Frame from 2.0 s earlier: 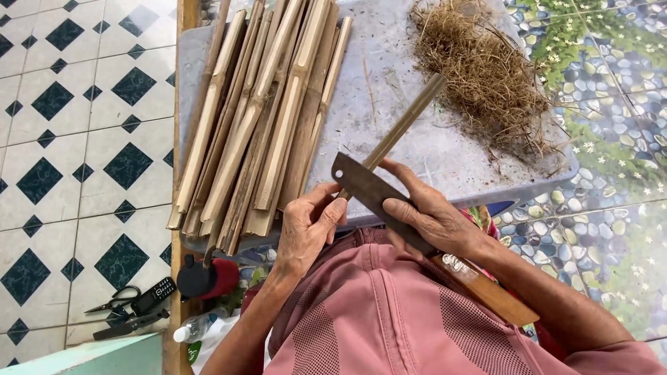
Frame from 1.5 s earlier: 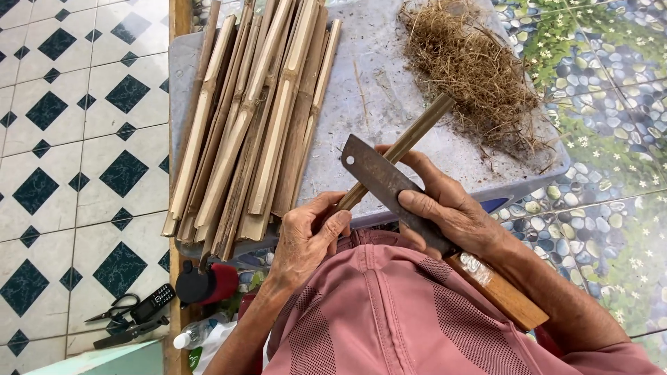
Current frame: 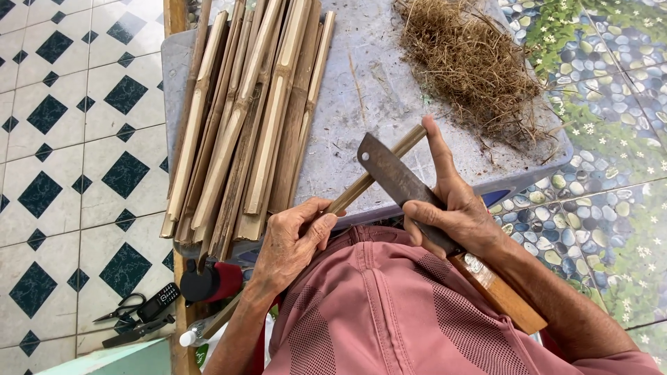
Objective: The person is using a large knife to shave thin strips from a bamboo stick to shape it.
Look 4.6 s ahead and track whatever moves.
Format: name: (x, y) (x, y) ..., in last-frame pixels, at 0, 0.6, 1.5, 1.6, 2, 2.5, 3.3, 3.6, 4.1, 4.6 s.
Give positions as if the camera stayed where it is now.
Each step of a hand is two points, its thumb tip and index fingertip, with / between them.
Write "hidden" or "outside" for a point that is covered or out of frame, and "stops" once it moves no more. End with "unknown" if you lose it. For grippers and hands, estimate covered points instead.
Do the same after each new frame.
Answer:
large knife with wooden handle: (443, 235) (445, 247) (564, 218) (518, 233) (442, 254) (445, 246) (424, 249) (416, 260) (474, 214) (524, 196)
thin bamboo stick: (318, 221) (326, 245) (255, 297) (280, 276) (306, 252) (317, 233) (354, 185) (353, 183) (345, 191) (332, 191)
left hand: (334, 217)/(341, 213) (342, 232)/(350, 233) (263, 293)/(281, 291) (296, 270)/(306, 265) (327, 243)/(320, 224) (334, 227)/(332, 213) (321, 209)/(328, 195) (324, 211)/(323, 199) (317, 223)/(314, 199) (311, 220)/(308, 203)
right hand: (404, 206)/(427, 118) (401, 214)/(379, 177) (540, 161)/(517, 136) (482, 189)/(462, 151) (402, 223)/(384, 179) (409, 209)/(387, 168) (384, 218)/(363, 166) (372, 232)/(350, 176) (449, 185)/(436, 131) (505, 144)/(503, 98)

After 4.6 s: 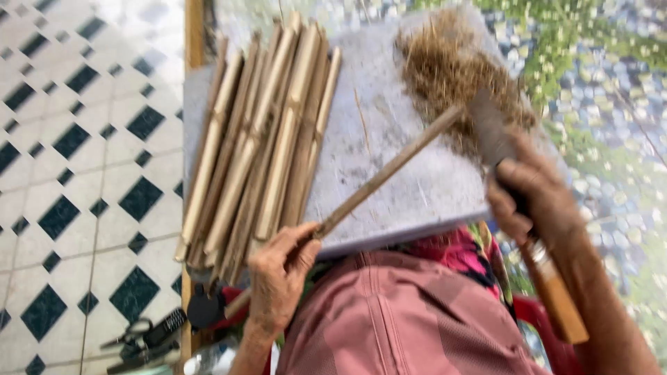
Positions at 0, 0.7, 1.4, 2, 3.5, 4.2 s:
large knife with wooden handle: (523, 219) (456, 234) (457, 243) stops
thin bamboo stick: (339, 215) (333, 229) stops
left hand: (319, 242)/(317, 226) (328, 244)/(327, 221) stops
right hand: (502, 170)/(497, 128) (428, 193)/(419, 161) (425, 196)/(415, 164) (423, 200)/(413, 167) (423, 199)/(410, 170) (423, 199)/(408, 172)

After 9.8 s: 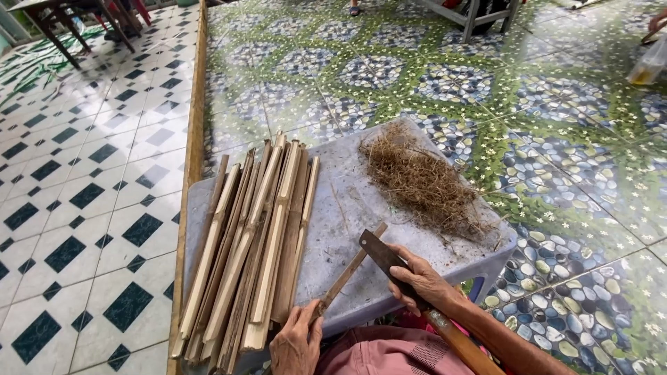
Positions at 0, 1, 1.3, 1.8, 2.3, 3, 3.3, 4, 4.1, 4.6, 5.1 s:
large knife with wooden handle: (423, 303) (427, 306) (428, 305) (428, 306) (427, 304) (425, 312) (432, 293) (421, 287) (420, 290) (427, 285) (428, 293)
right hand: (391, 271)/(379, 248) (391, 268)/(380, 248) (391, 268)/(379, 246) (392, 268)/(380, 246) (391, 268)/(380, 247) (389, 275)/(374, 260) (406, 247)/(397, 234) (407, 239)/(397, 229) (405, 242)/(395, 229) (406, 240)/(399, 215) (402, 247)/(392, 222)

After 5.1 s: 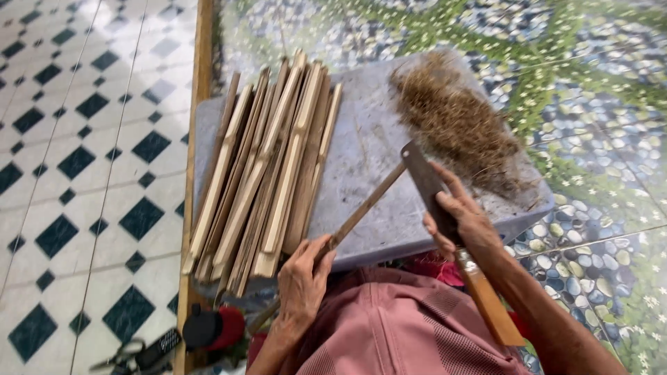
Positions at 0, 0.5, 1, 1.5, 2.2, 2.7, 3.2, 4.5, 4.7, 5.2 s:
large knife with wooden handle: (459, 248) (424, 266) (429, 251) (447, 233) (416, 269) (442, 241) (479, 221) (424, 257) (433, 245) (500, 200)
thin bamboo stick: (336, 240) (356, 212) (356, 216) (348, 220) (348, 218) (345, 220) (333, 219) (344, 226) (342, 229) (336, 231)
left hand: (332, 252)/(329, 235) (342, 228)/(343, 213) (339, 233)/(342, 220) (330, 236)/(335, 223) (335, 237)/(333, 225) (333, 240)/(332, 228) (325, 233)/(322, 215) (336, 239)/(339, 229) (335, 242)/(337, 229) (324, 253)/(325, 230)
right hand: (438, 196)/(429, 165) (393, 233)/(375, 197) (406, 221)/(388, 185) (430, 200)/(418, 166) (384, 240)/(368, 204) (417, 207)/(403, 174) (459, 186)/(443, 159) (400, 229)/(382, 197) (408, 217)/(389, 184) (486, 160)/(477, 128)

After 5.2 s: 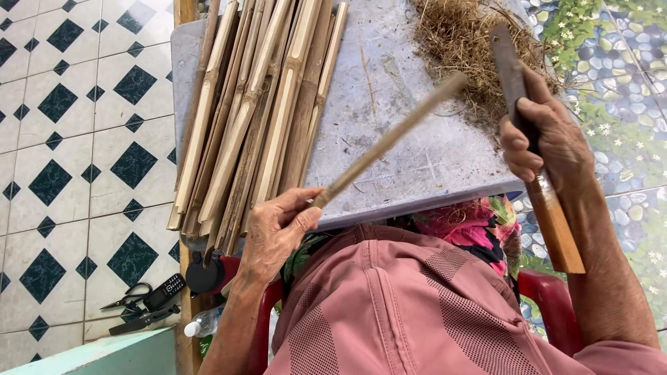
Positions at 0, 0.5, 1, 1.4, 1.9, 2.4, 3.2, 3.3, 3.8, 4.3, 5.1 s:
large knife with wooden handle: (532, 154) (435, 226) (466, 201) (482, 194) (519, 138) (443, 232) (525, 173) (481, 199) (451, 220) (482, 202) (428, 245)
thin bamboo stick: (333, 190) (357, 169) (352, 184) (347, 201) (342, 215) (354, 177) (333, 194) (336, 192) (344, 196) (319, 198) (347, 187)
left hand: (319, 214)/(321, 188) (342, 183)/(343, 168) (335, 207)/(336, 193) (333, 227)/(329, 202) (325, 242)/(323, 220) (341, 194)/(337, 184) (321, 216)/(318, 205) (329, 207)/(327, 197) (335, 212)/(336, 204) (313, 211)/(315, 202) (339, 203)/(341, 195)
right hand: (521, 104)/(514, 61) (403, 192)/(384, 150) (440, 161)/(422, 123) (454, 150)/(439, 121) (497, 77)/(506, 104) (406, 195)/(389, 153) (514, 115)/(505, 88) (455, 149)/(442, 119) (422, 181)/(405, 147) (448, 157)/(440, 115) (390, 212)/(368, 172)

